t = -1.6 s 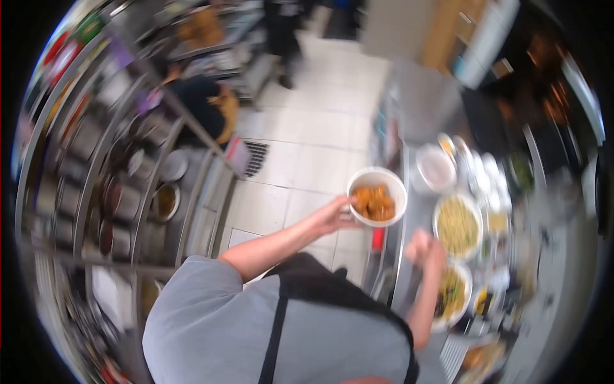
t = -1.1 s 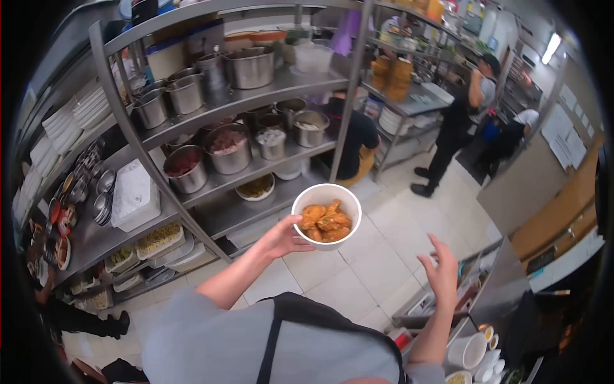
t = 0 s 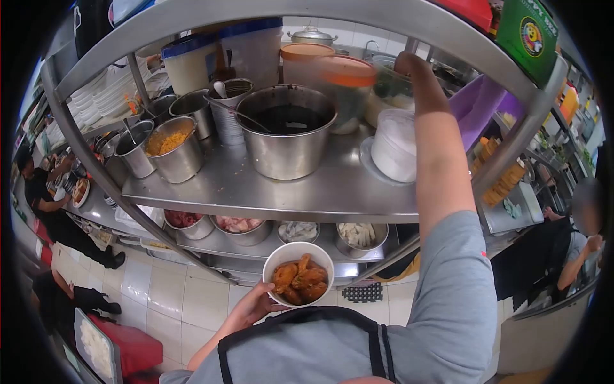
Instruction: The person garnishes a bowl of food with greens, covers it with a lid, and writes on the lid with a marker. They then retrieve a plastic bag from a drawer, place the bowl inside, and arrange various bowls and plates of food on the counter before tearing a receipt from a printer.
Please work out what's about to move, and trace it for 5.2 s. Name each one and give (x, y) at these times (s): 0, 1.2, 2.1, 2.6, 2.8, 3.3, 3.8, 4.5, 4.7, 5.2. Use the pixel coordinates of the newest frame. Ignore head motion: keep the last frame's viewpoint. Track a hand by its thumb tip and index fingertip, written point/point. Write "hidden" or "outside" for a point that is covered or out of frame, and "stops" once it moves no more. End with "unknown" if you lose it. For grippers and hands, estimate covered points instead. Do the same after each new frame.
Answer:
white paper bowl of chicken wings: (298, 275) (322, 286) hidden hidden hidden hidden hidden hidden hidden hidden
left hand: (272, 283)/(281, 273) (302, 273)/(313, 275) unknown
right hand: (396, 69)/(399, 62) (385, 239)/(386, 234) unknown

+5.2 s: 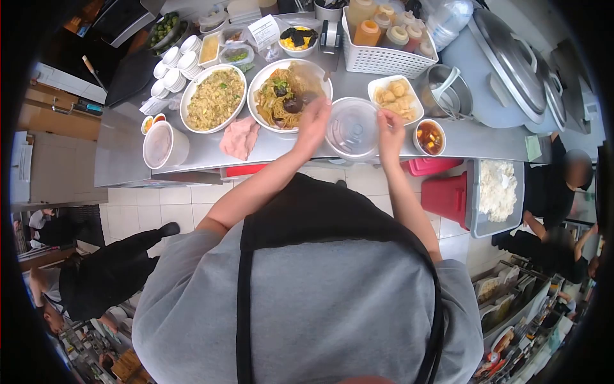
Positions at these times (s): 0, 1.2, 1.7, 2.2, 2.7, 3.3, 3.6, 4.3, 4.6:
clear round plastic lid: (354, 128) (346, 138) (347, 128) (349, 127) (349, 127) (349, 127) (349, 127) (351, 126) (356, 135)
left hand: (326, 100)/(326, 98) (342, 103)/(344, 103) (340, 96)/(343, 93) (326, 52)/(330, 53) (332, 48)/(331, 54) (343, 68)/(343, 60) (346, 95)/(346, 86) (352, 98)/(346, 101) (343, 113)/(340, 116)
right hand: (381, 111)/(382, 109) (360, 107)/(357, 103) (359, 95)/(359, 91) (327, 45)/(324, 47) (330, 119)/(326, 116) (351, 151)/(350, 158) (348, 158)/(350, 163) (358, 154)/(369, 145) (368, 158)/(369, 144)

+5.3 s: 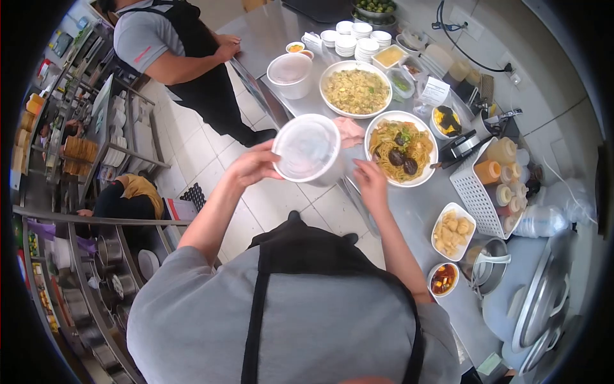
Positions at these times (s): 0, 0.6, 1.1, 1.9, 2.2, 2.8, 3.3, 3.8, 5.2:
white paper bowl of chicken wings: (311, 153) (291, 127) (341, 127) (343, 127) (343, 127) (343, 127) (343, 127) (343, 127) (338, 125)
clear round plastic lid: (306, 148) (291, 123) (341, 126) (343, 126) (343, 126) (343, 126) (343, 126) (343, 126) (339, 124)
pink cloth: (349, 132) (349, 179) (416, 206) stops
black and white marker: hidden hidden hidden hidden hidden hidden hidden (420, 78) (377, 126)
left hand: (280, 153)/(291, 140) (269, 125)/(281, 117) (317, 128)/(320, 119) (300, 93)/(303, 90) (298, 86)/(301, 88) (293, 83)/(296, 87) unknown
right hand: (356, 173)/(355, 157) (350, 185)/(353, 181) (454, 151)/(458, 144) (500, 100)/(502, 102) (505, 106)/(508, 106) (503, 108)/(505, 106) (496, 109)/(500, 109) (430, 81)/(434, 71) (386, 115)/(374, 113)

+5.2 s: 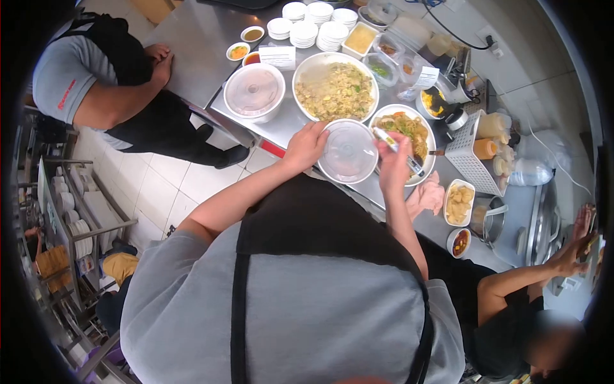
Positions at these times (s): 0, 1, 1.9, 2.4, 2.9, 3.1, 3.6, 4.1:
black and white marker: (398, 151) (413, 160) (399, 160) (367, 157) stops
white paper order slip: (277, 57) (274, 44) (285, 63) (328, 80) stops
left hand: (326, 131)/(326, 124) (260, 34)/(261, 37) (248, 48)/(238, 49) (332, 129)/(329, 126) stops
right hand: (406, 137)/(389, 133) (409, 145)/(403, 141) (395, 143)/(386, 141) (352, 146)/(355, 146) stops

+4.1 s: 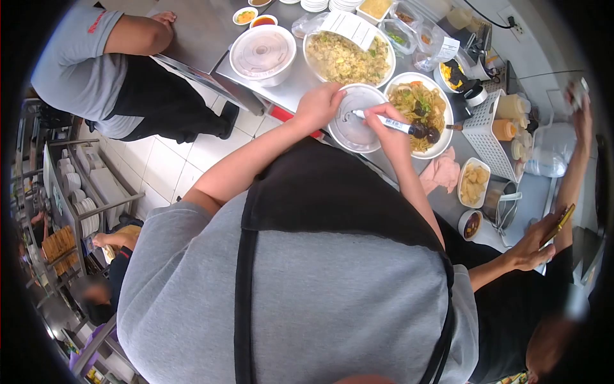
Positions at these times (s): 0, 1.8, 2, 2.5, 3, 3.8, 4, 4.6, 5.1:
black and white marker: (387, 121) (401, 123) (405, 126) (410, 128) (411, 130) (421, 130) (409, 121) (277, 68) (282, 63)
tall white lidded takeout tub: (263, 55) (263, 55) (263, 55) (263, 55) (263, 55) (263, 55) (263, 55) (268, 77) (265, 78)
right hand: (367, 111)/(368, 113) (382, 113)/(384, 117) (385, 117)/(388, 121) (392, 118)/(394, 124) (398, 118)/(399, 125) (407, 115)/(410, 106) (391, 100)/(393, 91) (256, 72)/(264, 71) (262, 69)/(269, 68)

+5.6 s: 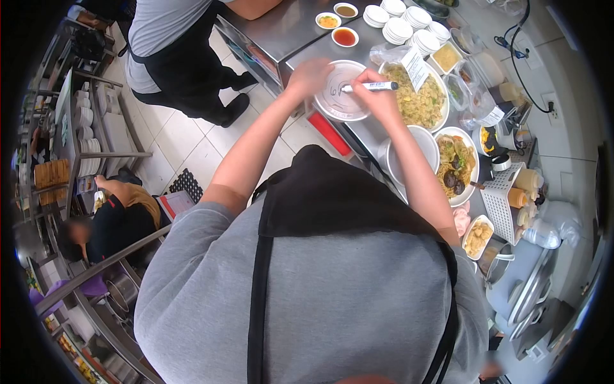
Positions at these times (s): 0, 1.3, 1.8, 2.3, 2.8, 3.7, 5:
black and white marker: (371, 86) (370, 86) (370, 85) (374, 86) (378, 89) (373, 92) (431, 167)
tall white lidded takeout tub: (343, 90) (344, 91) (343, 92) (346, 91) (347, 92) (345, 92) (364, 83)
left hand: (333, 65)/(330, 63) (333, 65)/(328, 62) (332, 65)/(329, 62) (334, 64)/(331, 62) (334, 65)/(332, 63) (332, 64)/(331, 62) (404, 152)/(441, 114)
right hand: (351, 83)/(357, 85) (350, 82)/(355, 84) (352, 83)/(357, 85) (358, 83)/(363, 84) (363, 88)/(367, 88) (357, 89)/(360, 89) (430, 149)/(427, 163)

